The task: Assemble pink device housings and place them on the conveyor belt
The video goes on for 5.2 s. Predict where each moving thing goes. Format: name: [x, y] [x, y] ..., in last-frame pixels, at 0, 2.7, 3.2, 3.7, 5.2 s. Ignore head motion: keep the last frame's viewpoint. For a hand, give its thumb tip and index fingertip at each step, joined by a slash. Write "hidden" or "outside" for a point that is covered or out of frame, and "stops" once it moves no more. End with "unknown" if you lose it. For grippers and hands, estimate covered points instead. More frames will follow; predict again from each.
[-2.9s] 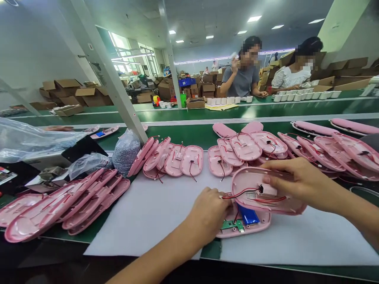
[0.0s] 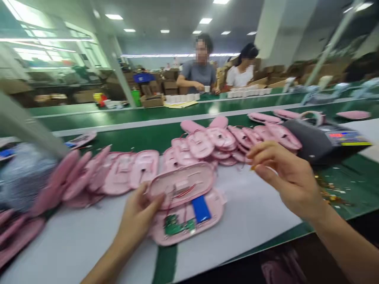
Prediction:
pink housing base with battery and circuit board: [82, 141] hidden [118, 116] [141, 252] [163, 245]
pink housing cover with wires: [144, 169] [144, 169] [144, 169] [144, 169] [180, 191]

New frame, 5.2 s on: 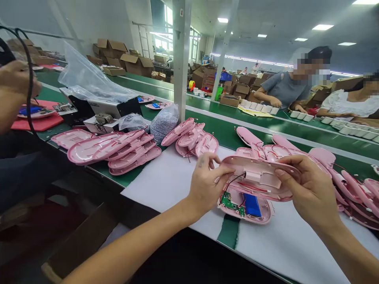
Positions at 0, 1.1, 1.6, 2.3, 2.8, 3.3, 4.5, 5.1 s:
pink housing base with battery and circuit board: [246, 205] [246, 205] [246, 205] [246, 205] [246, 205] [246, 205] [228, 118] [232, 127]
pink housing cover with wires: [261, 177] hidden hidden [233, 175] [233, 175] [234, 176] hidden hidden
small piece of amber tape: hidden hidden hidden [235, 168] [228, 169] [223, 169] hidden hidden
right hand: [277, 170]/[279, 164] outside outside [243, 166]/[243, 173] [227, 170]/[232, 171] [238, 160]/[244, 163] [226, 126]/[236, 122] unknown

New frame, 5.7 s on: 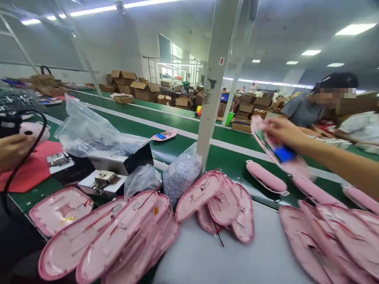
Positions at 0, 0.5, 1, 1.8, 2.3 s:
pink housing base with battery and circuit board: [227, 205] outside outside outside outside
pink housing cover with wires: hidden hidden [227, 202] outside outside

